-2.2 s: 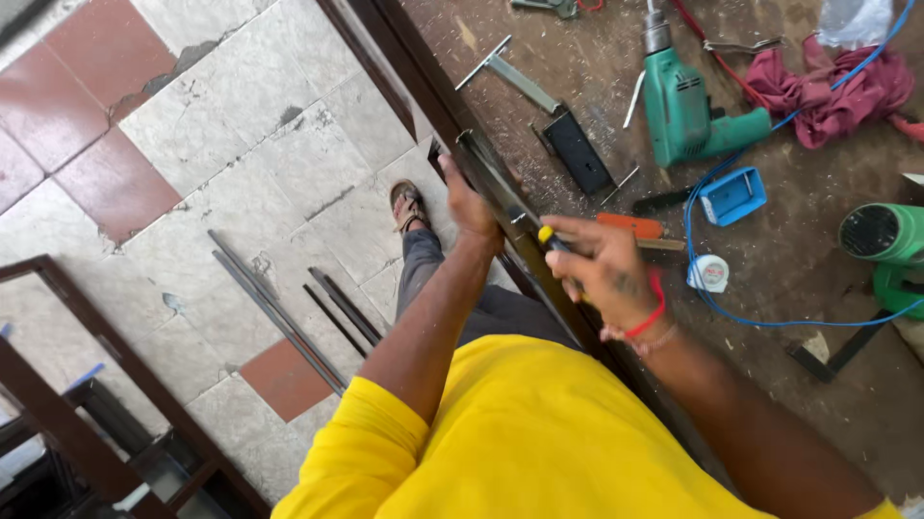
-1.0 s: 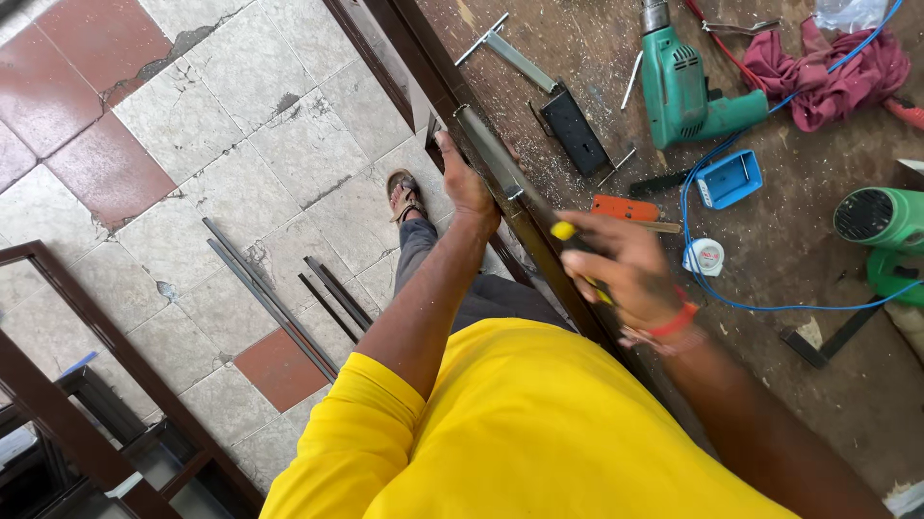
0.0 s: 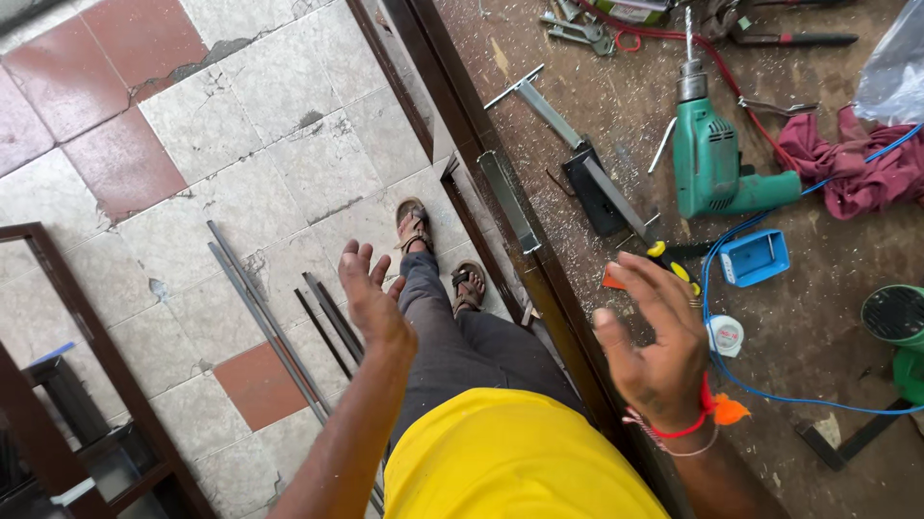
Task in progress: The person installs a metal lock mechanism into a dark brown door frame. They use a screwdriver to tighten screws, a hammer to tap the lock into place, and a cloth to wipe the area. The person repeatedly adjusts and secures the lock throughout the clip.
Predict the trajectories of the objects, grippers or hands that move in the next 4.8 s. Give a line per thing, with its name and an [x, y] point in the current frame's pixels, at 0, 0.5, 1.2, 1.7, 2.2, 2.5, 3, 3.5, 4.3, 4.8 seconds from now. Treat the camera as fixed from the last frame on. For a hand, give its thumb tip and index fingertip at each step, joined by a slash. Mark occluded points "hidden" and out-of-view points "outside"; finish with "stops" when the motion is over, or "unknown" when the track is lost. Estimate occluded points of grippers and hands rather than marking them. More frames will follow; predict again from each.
metal file with yellow and black handle: [635, 225] [635, 225] [635, 225] [635, 225] [635, 225] [635, 225] [646, 219] [655, 214] [692, 253] [692, 253]
small wooden-handled hammer: hidden hidden [433, 195] [433, 195] [404, 230] [380, 310] [637, 144] [645, 110] stops
left hand: [347, 260]/[353, 240] [249, 317]/[361, 201] [413, 289]/[405, 278] [443, 254]/[441, 247] [432, 263]/[430, 256] [374, 301]/[363, 294] [516, 197]/[501, 152] [464, 173]/[458, 126] outside outside
right hand: [600, 309]/[609, 264] [634, 222]/[664, 168] [555, 312]/[588, 257] unknown

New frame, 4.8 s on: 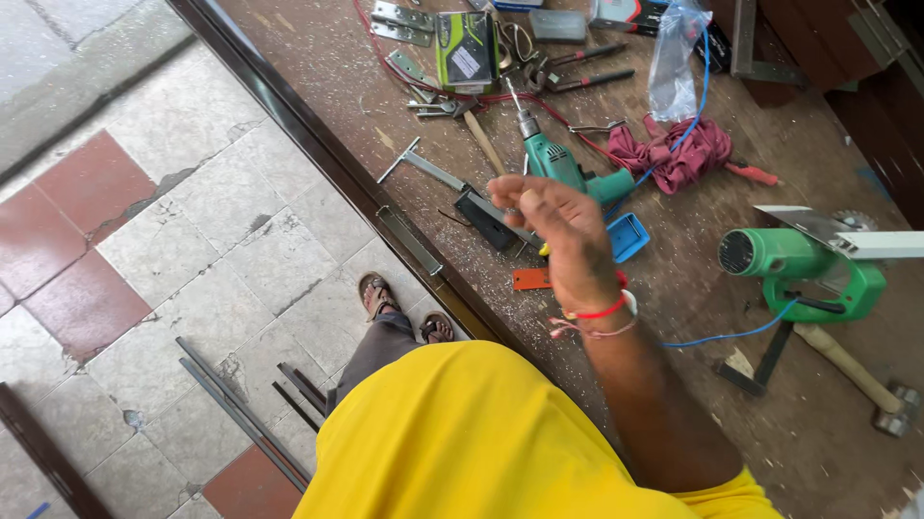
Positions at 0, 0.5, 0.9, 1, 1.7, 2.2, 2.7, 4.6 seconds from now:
left hand: [420, 98]/[424, 50] [486, 108]/[506, 65] [508, 129]/[514, 81] [479, 118]/[480, 68] outside [327, 5]/outside [272, 142]/[231, 104] [445, 219]/[442, 192]
right hand: [539, 186]/[513, 178] [771, 138]/[700, 108] [862, 129]/[790, 97] [847, 127]/[780, 94] [790, 136]/[760, 92] [715, 170]/[700, 123] [447, 248]/[450, 190] unknown

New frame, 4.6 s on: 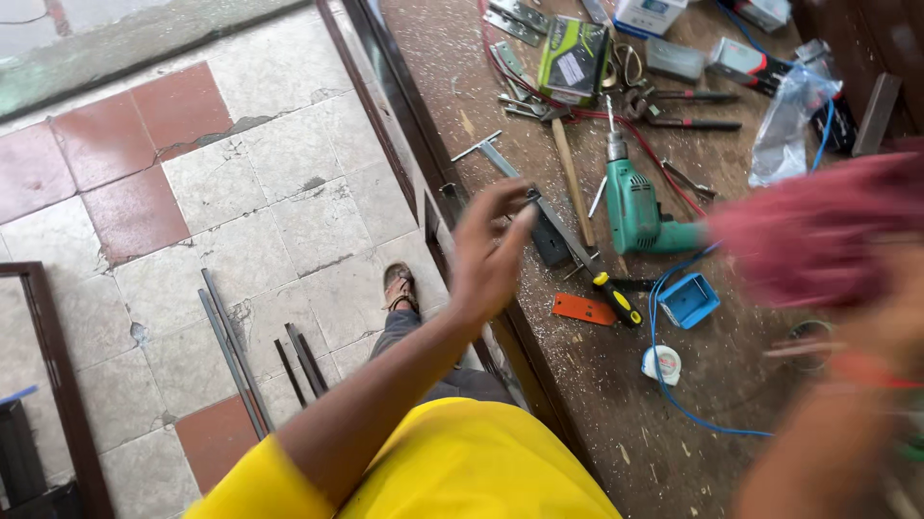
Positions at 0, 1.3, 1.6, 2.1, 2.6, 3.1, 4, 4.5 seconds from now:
metal file with yellow and black handle: [586, 261] [586, 261] [586, 261] [587, 231] [588, 204] [582, 219] [566, 259] [566, 259]
crumpled pink cloth: hidden [835, 94] [806, 141] stops
black mortise lock with metal faceplate: [547, 236] [547, 236] [547, 236] [547, 236] [547, 236] [525, 205] [469, 199] [472, 212]
left hand: [517, 218]/[520, 191] [374, 308]/[379, 299] [410, 299]/[417, 290] [405, 309]/[411, 301] [409, 311]/[414, 304] [406, 312]/[413, 305] [397, 315]/[405, 309] [408, 269]/[406, 254]

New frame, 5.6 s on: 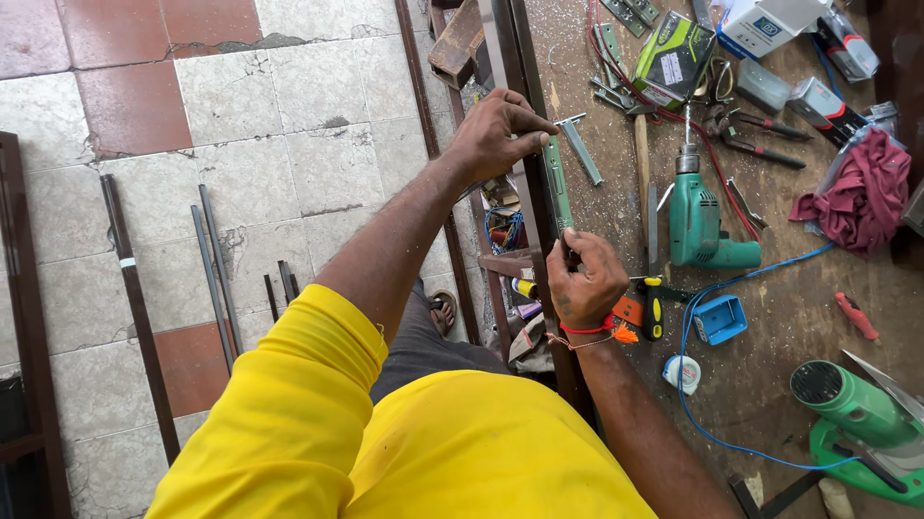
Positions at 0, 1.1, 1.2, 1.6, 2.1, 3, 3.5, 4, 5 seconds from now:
black mortise lock with metal faceplate: [557, 187] [553, 187] [554, 188] [551, 201] [547, 199] stops
left hand: [548, 143]/[552, 133] [541, 143]/[546, 137] [540, 146]/[546, 139] [526, 161]/[544, 149] [522, 157]/[538, 146] [521, 152]/[534, 146] [515, 155]/[530, 146] [520, 159]/[534, 150] [314, 378]/[308, 367]
right hand: [561, 241]/[568, 232] [554, 237]/[563, 234] [551, 238]/[562, 234] [549, 255]/[566, 245] [551, 261]/[564, 258] [548, 252]/[560, 253] [561, 261]/[567, 249] [555, 264]/[564, 250] [576, 252]/[576, 250]

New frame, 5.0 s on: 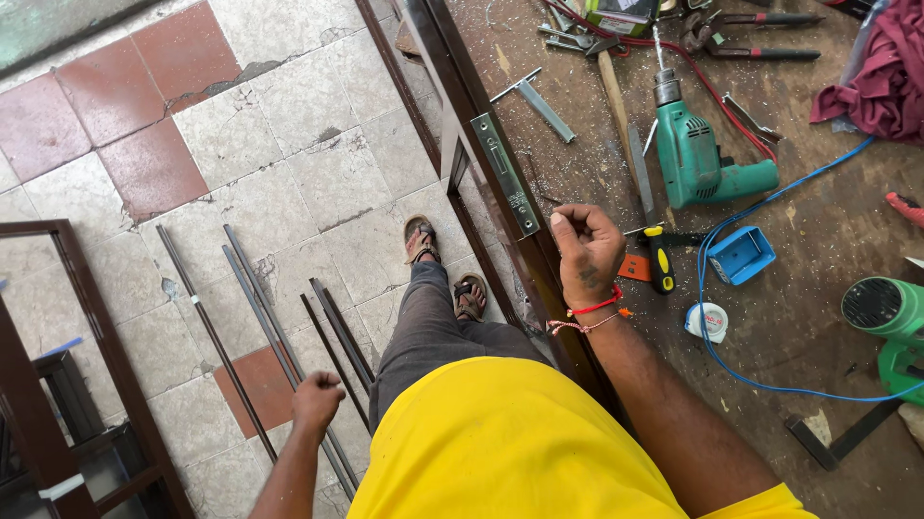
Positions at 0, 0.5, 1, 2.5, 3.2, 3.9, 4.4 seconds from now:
black mortise lock with metal faceplate: [505, 174] [505, 174] [505, 174] [506, 151] [503, 142] [567, 142] [558, 146]
left hand: [346, 386]/[339, 377] [428, 204]/[428, 196] [446, 100]/[445, 98] [508, 181]/[499, 163] [505, 157]/[514, 159] [451, 213]/[457, 213] [432, 253]/[436, 251]
right hand: [556, 216]/[557, 213] [554, 212]/[554, 210] [559, 212]/[559, 208] [529, 199]/[553, 195] [513, 191]/[542, 161] [591, 142]/[601, 120] [636, 152]/[649, 126]

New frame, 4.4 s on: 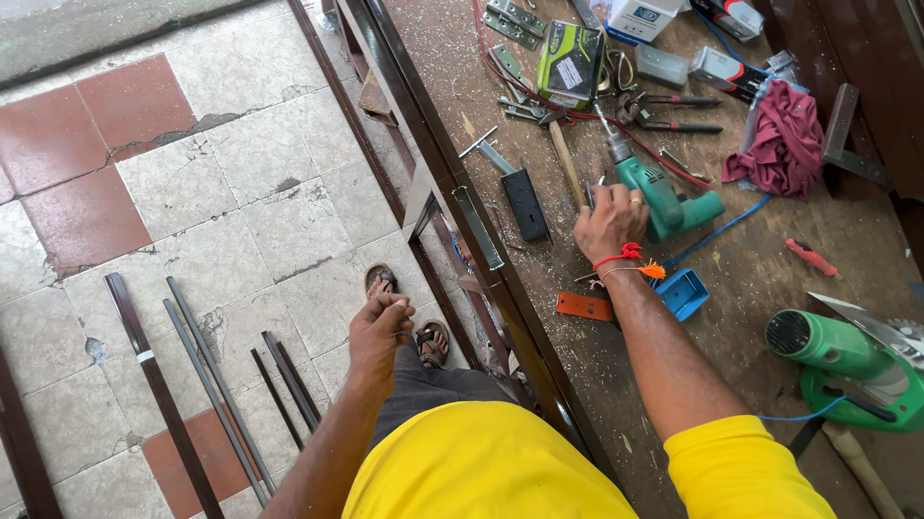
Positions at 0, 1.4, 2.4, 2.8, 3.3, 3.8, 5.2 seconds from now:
small wooden-handled hammer: [570, 173] [547, 207] [525, 212] [661, 147] [440, 244] [539, 230] [517, 260]
left hand: [402, 303]/[407, 301] [518, 283]/[479, 251] [517, 282]/[470, 246] [517, 280]/[472, 244] [507, 279]/[472, 246] [514, 279]/[481, 250] [512, 279]/[483, 252]
right hand: [584, 209]/[593, 187] [556, 247]/[558, 251] [547, 247]/[554, 249] [625, 196]/[617, 213] [484, 272]/[491, 273] [552, 263]/[556, 267] [552, 288]/[559, 298]

